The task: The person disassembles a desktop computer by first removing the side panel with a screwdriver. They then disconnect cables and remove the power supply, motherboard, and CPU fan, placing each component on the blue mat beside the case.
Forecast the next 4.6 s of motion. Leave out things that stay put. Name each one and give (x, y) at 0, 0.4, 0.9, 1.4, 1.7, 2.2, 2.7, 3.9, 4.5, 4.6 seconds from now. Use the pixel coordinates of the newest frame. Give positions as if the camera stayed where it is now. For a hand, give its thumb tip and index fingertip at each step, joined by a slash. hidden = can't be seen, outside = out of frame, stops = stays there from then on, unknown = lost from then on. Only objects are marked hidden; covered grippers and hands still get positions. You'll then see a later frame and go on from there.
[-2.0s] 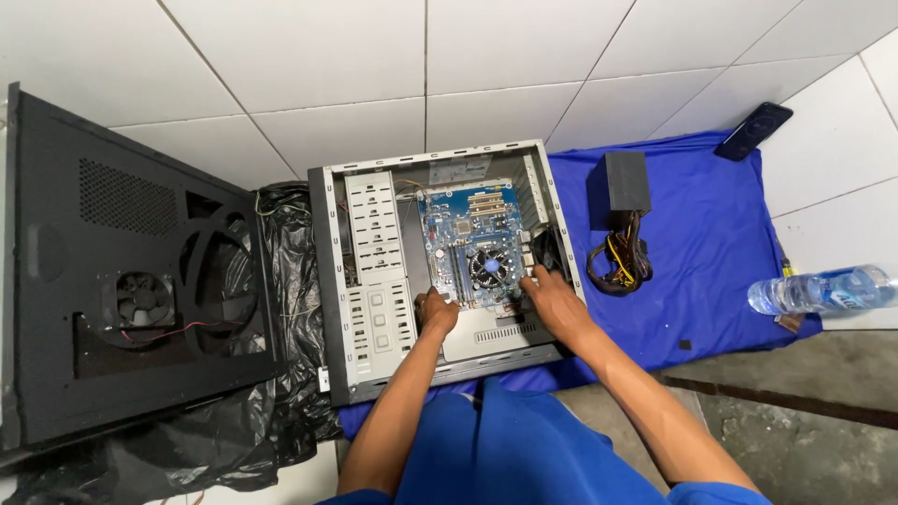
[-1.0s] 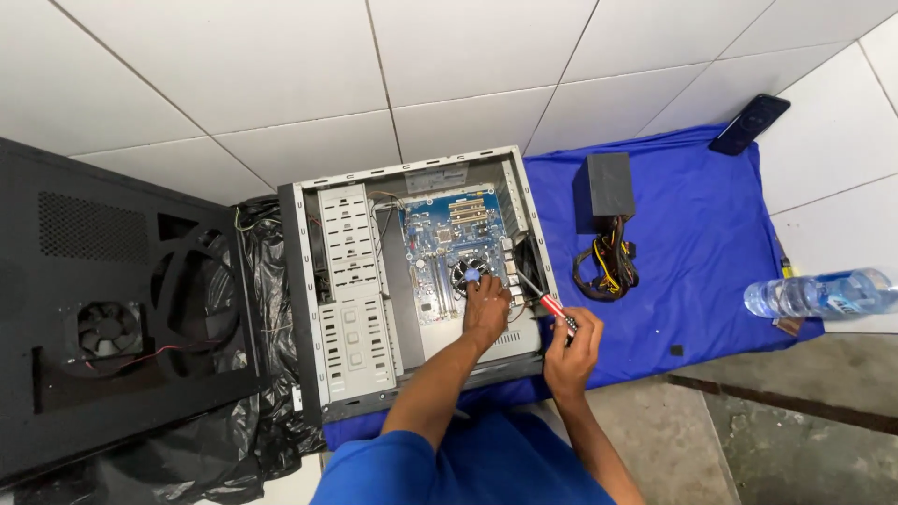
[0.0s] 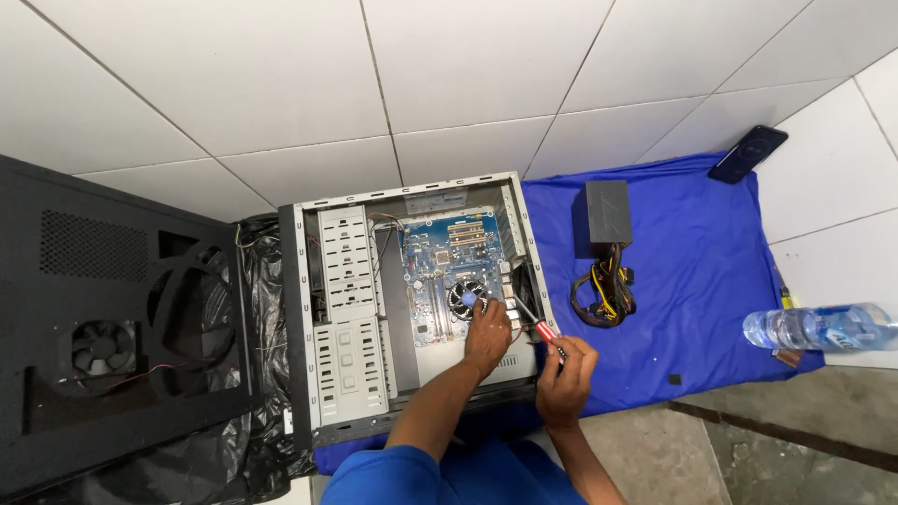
blue motherboard: (456, 275) (456, 275) (456, 275) (456, 275) (456, 275) (456, 275) (457, 276) (456, 286) (433, 301) (437, 305)
red-handled screwdriver: (540, 328) (541, 330) (541, 329) (540, 330) (540, 330) (542, 331) (542, 331) (541, 332) (552, 337) (558, 334)
round CPU cooler fan with blue hub: (469, 297) (469, 297) (469, 297) (469, 297) (469, 297) (469, 297) (470, 298) (479, 305) (457, 321) (450, 331)
left hand: (497, 335)/(500, 322) (499, 336)/(497, 330) (496, 338)/(498, 323) (495, 342)/(499, 324) (505, 327)/(499, 326) (497, 339)/(498, 331) (494, 310)/(490, 290) (414, 265)/(417, 280) (358, 295)/(351, 296) (359, 304)/(358, 302)
right hand: (556, 347)/(558, 338) (555, 348)/(557, 340) (555, 349)/(557, 340) (554, 350)/(558, 343) (554, 350)/(557, 342) (554, 350)/(558, 343) (555, 351)/(557, 341) (554, 351)/(557, 345) (575, 353)/(571, 346) (581, 346)/(578, 340)

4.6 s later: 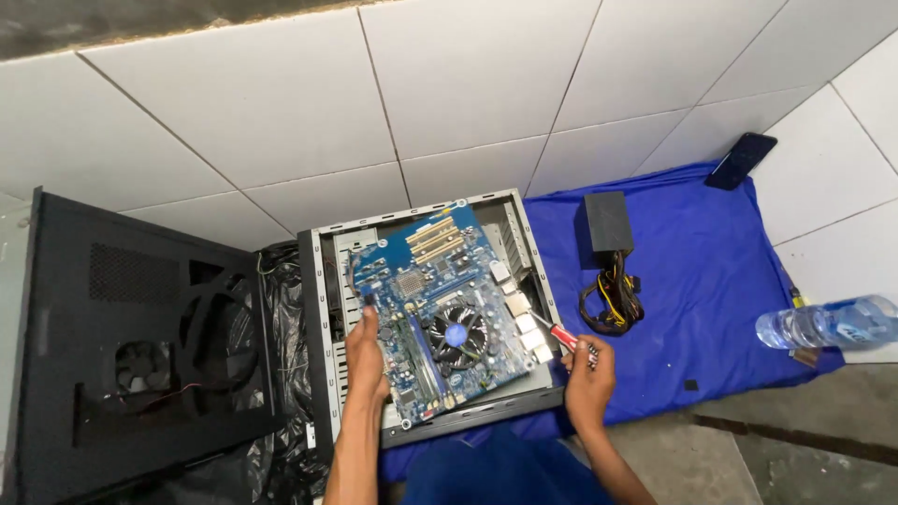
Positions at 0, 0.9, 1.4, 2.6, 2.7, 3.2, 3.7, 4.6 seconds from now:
blue motherboard: (443, 313) (529, 346) (522, 348) stops
red-handled screwdriver: (560, 334) hidden hidden hidden hidden hidden hidden (605, 369)
round CPU cooler fan with blue hub: (456, 335) (552, 369) (548, 374) (544, 376) stops
bundle of thin case wires: (389, 238) (389, 238) (389, 238) (356, 328) (354, 345) (383, 360) (395, 362) (395, 362)
left hand: (369, 306)/(368, 309) (460, 336)/(461, 329) (461, 333)/(462, 326) (461, 334)/(450, 343) (456, 339)/(462, 354) (461, 338)/(460, 343) (459, 331)/(476, 347) (467, 339)/(445, 340)
right hand: (583, 344)/(580, 339) (596, 357)/(596, 347) (514, 309)/(505, 303) (352, 386)/(360, 376) (335, 415)/(342, 406) (332, 449)/(355, 425) (451, 365)/(443, 365) (555, 437)/(552, 418)

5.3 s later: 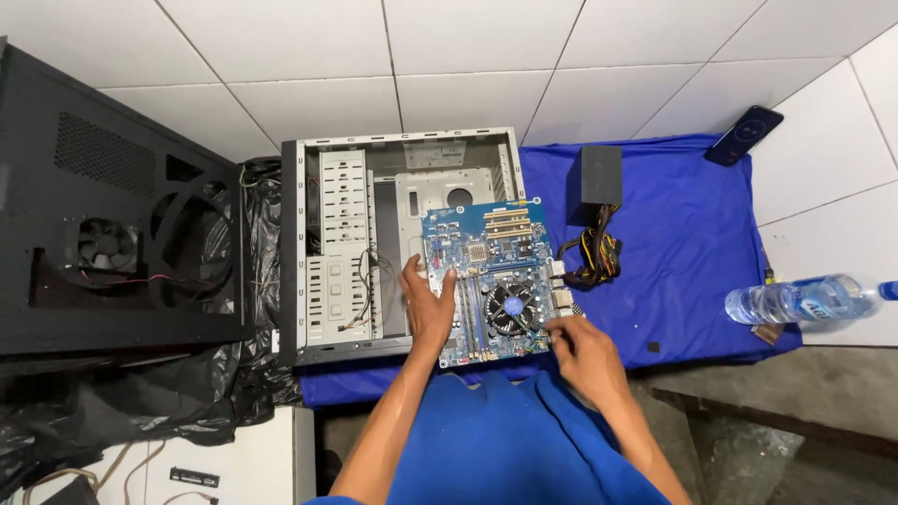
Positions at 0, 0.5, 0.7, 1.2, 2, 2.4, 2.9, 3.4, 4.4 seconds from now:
round CPU cooler fan with blue hub: (514, 306) (513, 304) (512, 305) (514, 308) (515, 306) (515, 307) (514, 304) (518, 302) (537, 294)
left hand: (452, 276)/(417, 258) (485, 292)/(493, 287) (485, 289)/(489, 286) (487, 295)/(486, 289) (504, 341)/(489, 331) (499, 339)/(487, 332) (501, 332)/(488, 326) (506, 327)/(496, 326) (554, 320)/(522, 261)
right hand: (552, 342)/(545, 329) (537, 334)/(544, 328) (535, 332)/(543, 326) (548, 330)/(542, 324) (528, 277)/(530, 278) (530, 282)/(522, 279) (546, 275)/(538, 262) (556, 292)/(563, 255) (560, 295)/(569, 259)

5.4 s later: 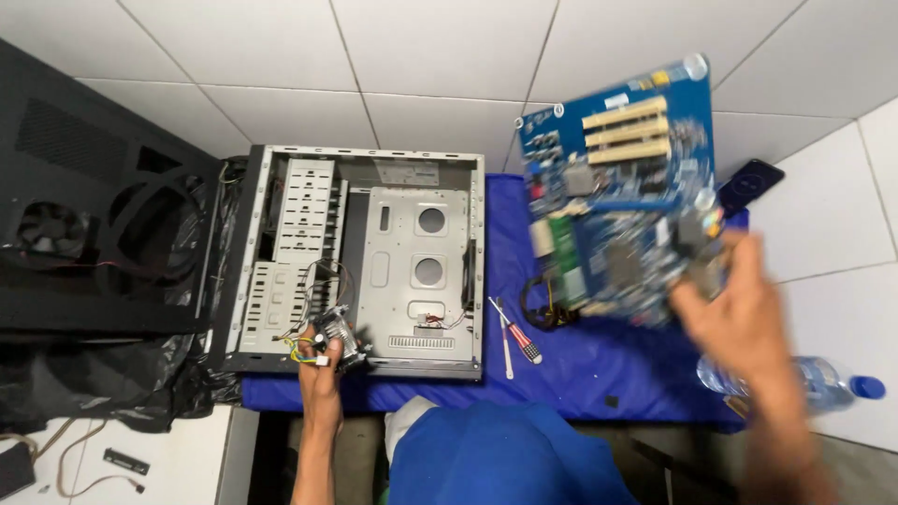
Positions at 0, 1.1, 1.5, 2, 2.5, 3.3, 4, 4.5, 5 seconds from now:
blue motherboard: (620, 203) (551, 162) (567, 164) (575, 164) stops
round CPU cooler fan with blue hub: (335, 341) (499, 312) (521, 277) (523, 277) stops
bundle of thin case wires: (323, 288) (323, 288) (323, 288) (323, 288) (323, 288) (345, 293) (352, 295) (363, 273) (370, 288)
left hand: (334, 343)/(317, 321) (513, 322)/(494, 284) (537, 262)/(510, 266) (533, 282)/(497, 262) (427, 333)/(438, 319) (314, 321)/(303, 313) (323, 316)/(324, 319) (339, 333)/(339, 311) (392, 341)/(398, 328)
right hand: (675, 281)/(714, 246) (603, 154)/(590, 128) (614, 149)/(615, 117) (549, 262)/(566, 239) (439, 300)/(436, 300) (328, 286)/(317, 282) (331, 299)/(330, 293) (374, 331)/(351, 281) (513, 350)/(519, 332)

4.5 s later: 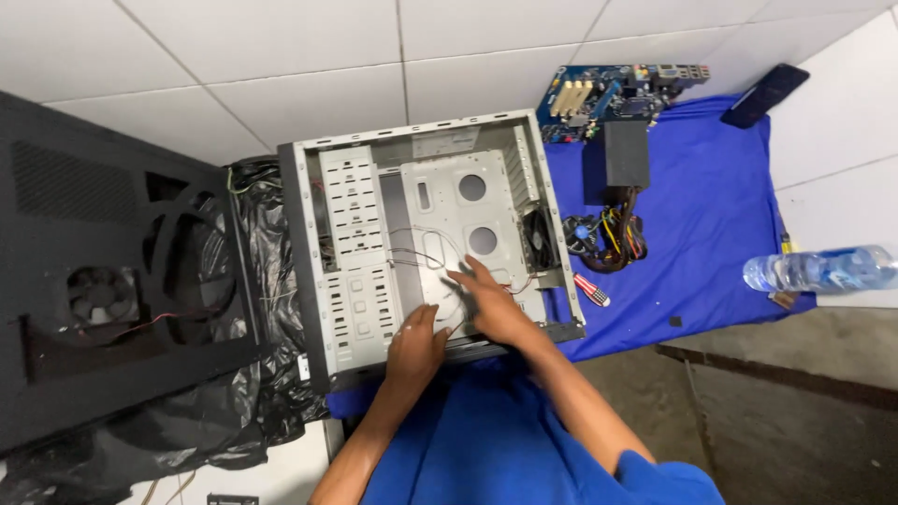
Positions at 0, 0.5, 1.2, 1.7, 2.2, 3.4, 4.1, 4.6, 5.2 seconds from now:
red-handled screwdriver: (585, 286) (579, 282) (638, 260) (625, 257) (627, 256) (638, 250) (633, 255) (636, 253) (634, 269)
square black case fan: (536, 240) (536, 240) (536, 240) (542, 249) (548, 249) (557, 240) (569, 238) stops
left hand: (447, 329)/(436, 306) (502, 324)/(504, 310) (574, 268)/(562, 259) (560, 273)/(552, 264) (564, 269)/(556, 261) (572, 266)/(563, 259) (602, 274)/(569, 259) stops
right hand: (485, 319)/(447, 274) (588, 300)/(591, 281) (647, 261)/(646, 251) (636, 257)/(636, 246) (639, 257)/(639, 247) (644, 251)/(643, 240) (647, 239)/(652, 259) (646, 260)/(644, 242) (645, 280)/(625, 265)

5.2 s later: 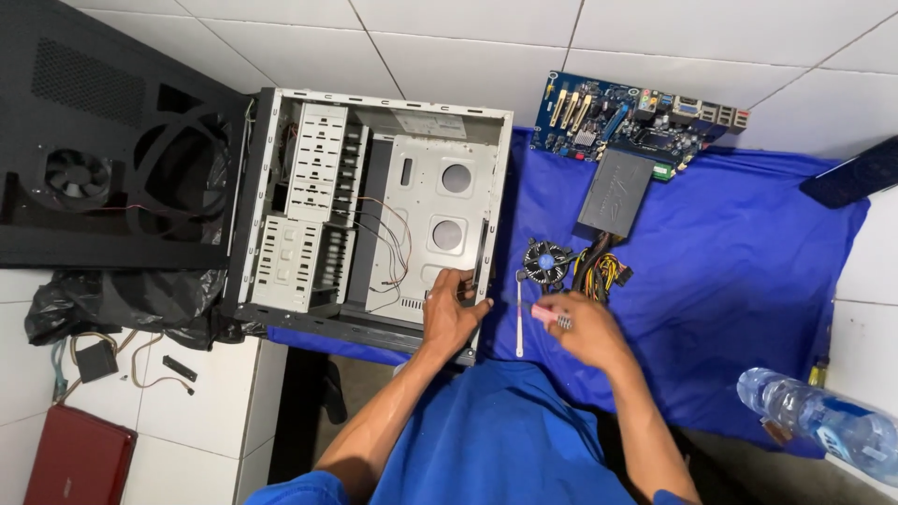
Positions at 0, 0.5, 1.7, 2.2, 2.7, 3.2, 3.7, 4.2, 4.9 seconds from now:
red-handled screwdriver: (543, 313) (524, 292) (545, 324) (524, 313) stops
square black case fan: (481, 257) (481, 257) (409, 238) (565, 352) (574, 343) (572, 334) (583, 359) stops
left hand: (489, 304)/(473, 280) (481, 295)/(473, 278) (360, 257)/(369, 256) (490, 355)/(500, 353) (511, 367)/(519, 349) (339, 487)/(358, 467) (216, 301)/(225, 300) (236, 246)/(249, 238) (225, 245)/(233, 254)
right hand: (548, 329)/(537, 305) (498, 300)/(498, 293) (544, 338)/(555, 329) (564, 345)/(545, 323) (585, 339)/(590, 330) (557, 336)/(601, 317) (427, 292)/(435, 273) (371, 297)/(377, 281) (368, 299)/(381, 306)

